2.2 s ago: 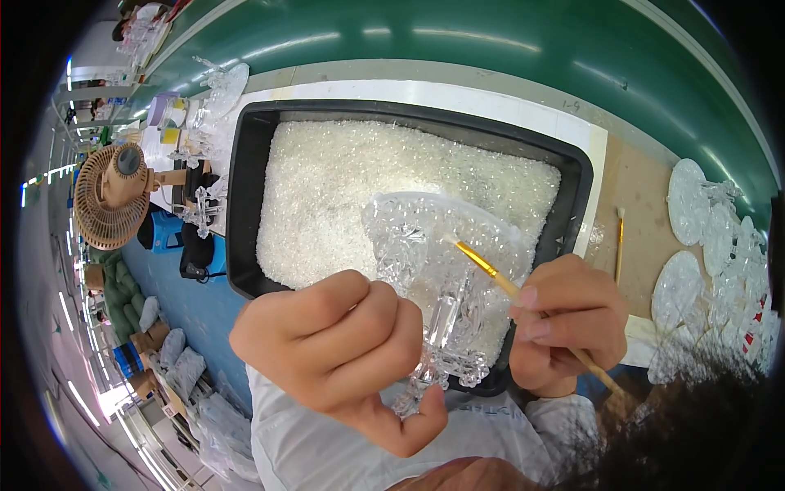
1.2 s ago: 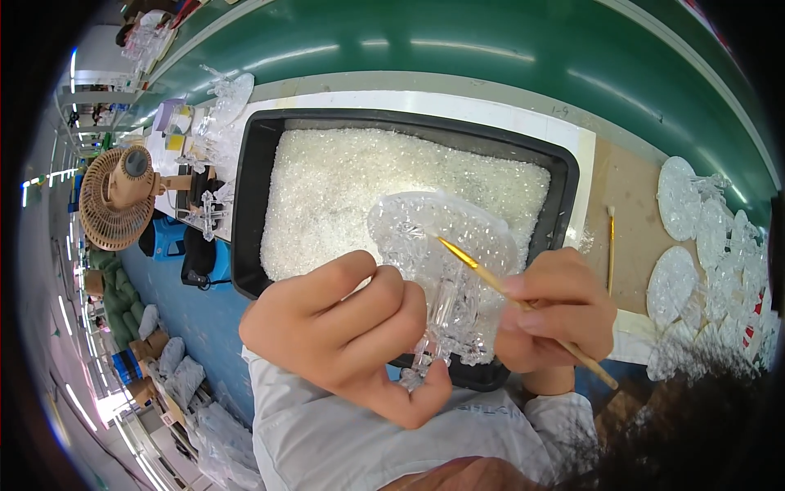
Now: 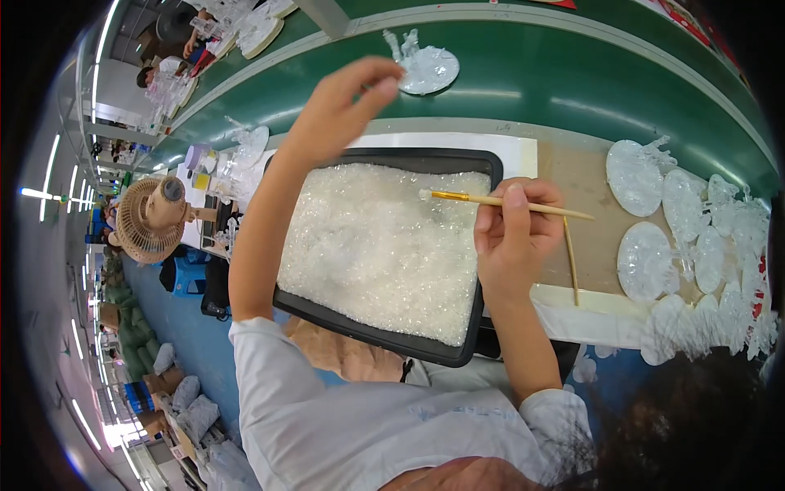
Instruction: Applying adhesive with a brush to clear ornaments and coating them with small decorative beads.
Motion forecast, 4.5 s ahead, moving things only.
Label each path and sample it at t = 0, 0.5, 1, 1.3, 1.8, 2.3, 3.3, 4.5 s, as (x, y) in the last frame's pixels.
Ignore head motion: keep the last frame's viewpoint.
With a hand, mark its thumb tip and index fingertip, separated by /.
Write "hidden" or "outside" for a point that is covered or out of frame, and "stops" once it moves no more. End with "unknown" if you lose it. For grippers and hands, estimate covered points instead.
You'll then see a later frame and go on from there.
wooden brush with gold ferrule: (505, 203) (488, 212) (485, 220) (488, 221) (483, 223) (483, 224) (499, 215) (542, 240)
clear cross ornament with round base: (248, 145) (248, 145) (248, 145) (248, 145) (248, 145) (248, 145) (252, 145) (371, 123)
left hand: (400, 89)/(395, 72) (379, 207)/(383, 204) (384, 229)/(389, 205) (373, 217)/(389, 202) (391, 223)/(405, 210) (398, 234)/(413, 215) (245, 99)/(232, 117) (297, 131)/(296, 123)
right hand: (518, 188)/(518, 192) (493, 197)/(505, 196) (489, 206)/(503, 205) (493, 213)/(510, 206) (481, 214)/(505, 207) (486, 214)/(508, 208) (491, 211)/(506, 202) (547, 235)/(549, 217)

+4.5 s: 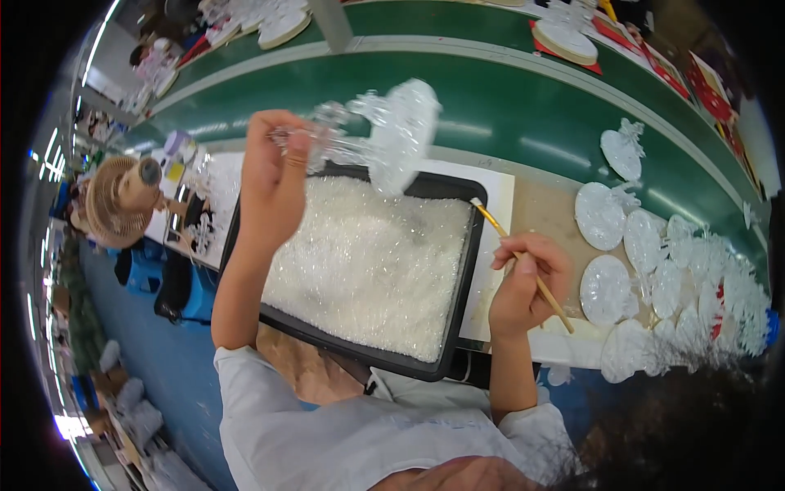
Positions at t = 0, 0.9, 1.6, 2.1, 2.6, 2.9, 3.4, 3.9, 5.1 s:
wooden brush with gold ferrule: (521, 260) (468, 259) (449, 258) (452, 260) (433, 271) (431, 273) (447, 274) (493, 217) (476, 231)
clear cross ornament with round base: (374, 135) (280, 177) (332, 186) (334, 188) (338, 205) (333, 208) (365, 189) (372, 222) (355, 193)
left hand: (299, 130)/(297, 122) (319, 185)/(314, 150) (330, 208)/(341, 185) (332, 210)/(344, 187) (351, 219)/(350, 194) (348, 217)/(350, 196) (341, 222)/(340, 191) (339, 290)/(327, 283) (351, 223)/(307, 148)
right hand: (526, 256)/(529, 240) (471, 275)/(495, 270) (445, 268)/(467, 257) (447, 271)/(468, 264) (427, 278)/(439, 276) (425, 280)/(437, 277) (433, 290)/(450, 283) (502, 229)/(484, 202) (478, 233)/(477, 187)

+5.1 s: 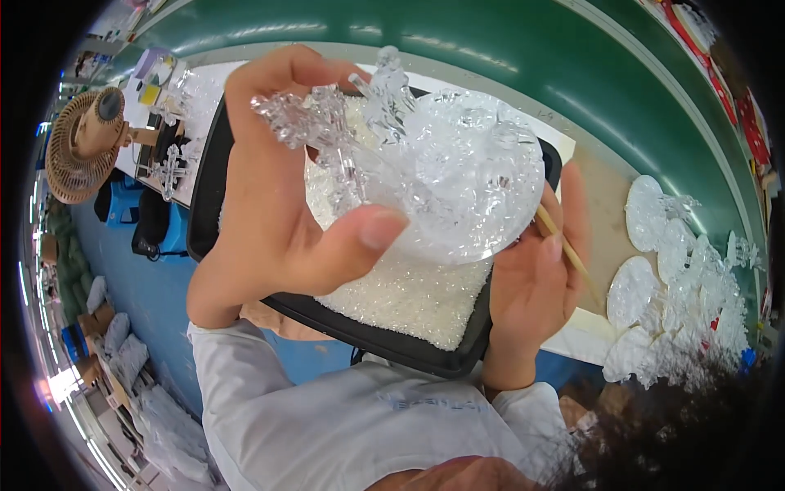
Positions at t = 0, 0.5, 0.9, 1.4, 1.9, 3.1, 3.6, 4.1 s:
wooden brush with gold ferrule: (549, 226) (580, 253) (491, 316) (476, 320) (463, 322) (447, 312) (447, 314) (445, 318)
clear cross ornament with round base: (423, 166) (346, 143) (345, 136) (349, 142) (351, 143) (326, 151) (335, 157) (352, 153)
left hand: (398, 209)/(320, 61) (310, 233)/(209, 76) (338, 268)/(221, 111) (350, 285)/(233, 170) (341, 294)/(189, 176) (333, 269)/(194, 126) (335, 278)/(183, 132) (320, 288)/(189, 150)
right hand: (558, 236)/(555, 163) (588, 371)/(597, 303) (501, 369)/(515, 332) (450, 372)/(483, 349) (432, 380)/(468, 355) (433, 356)/(450, 352) (425, 373)/(457, 351) (426, 376)/(458, 352)

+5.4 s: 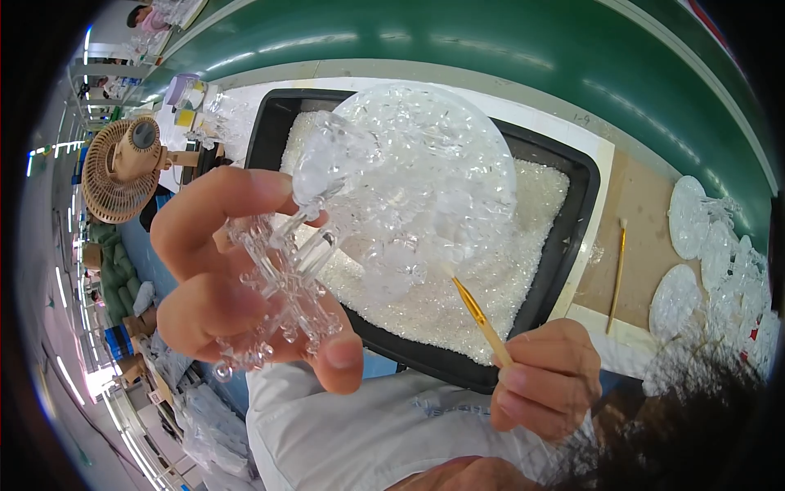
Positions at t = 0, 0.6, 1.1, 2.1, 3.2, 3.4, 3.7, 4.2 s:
wooden brush with gold ferrule: (504, 357) (493, 355) (515, 350) (500, 346) (476, 340) (478, 340) (479, 327) (472, 337)
clear cross ornament with round base: (374, 215) (385, 213) (381, 206) (375, 216) (387, 224) (389, 228) (405, 229) (407, 233)
left hand: (357, 339)/(217, 273) (355, 349)/(263, 366) (334, 347)/(208, 238) (381, 332)/(283, 296) (424, 356)/(351, 340) (425, 349)/(359, 338) (430, 335)/(379, 334) (426, 337)/(382, 334)
right hand: (478, 406)/(500, 399) (474, 402)/(496, 380) (493, 415)/(531, 383) (477, 399)/(511, 387) (472, 379)/(478, 383) (482, 380)/(492, 383) (474, 336)/(496, 355) (475, 358)/(491, 368)

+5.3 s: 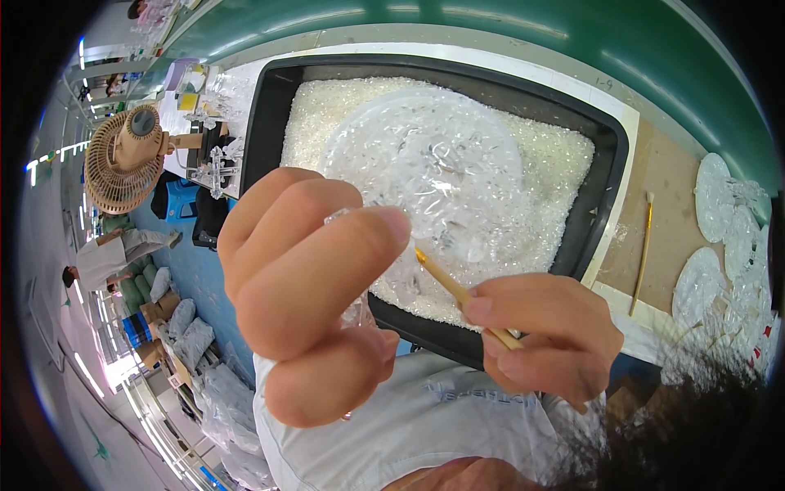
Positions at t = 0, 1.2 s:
wooden brush with gold ferrule: (491, 323) (565, 338)
clear cross ornament with round base: (411, 203) (419, 221)
left hand: (437, 331)/(378, 331) (420, 347)/(356, 328)
right hand: (479, 335)/(509, 338) (586, 391)/(641, 351)

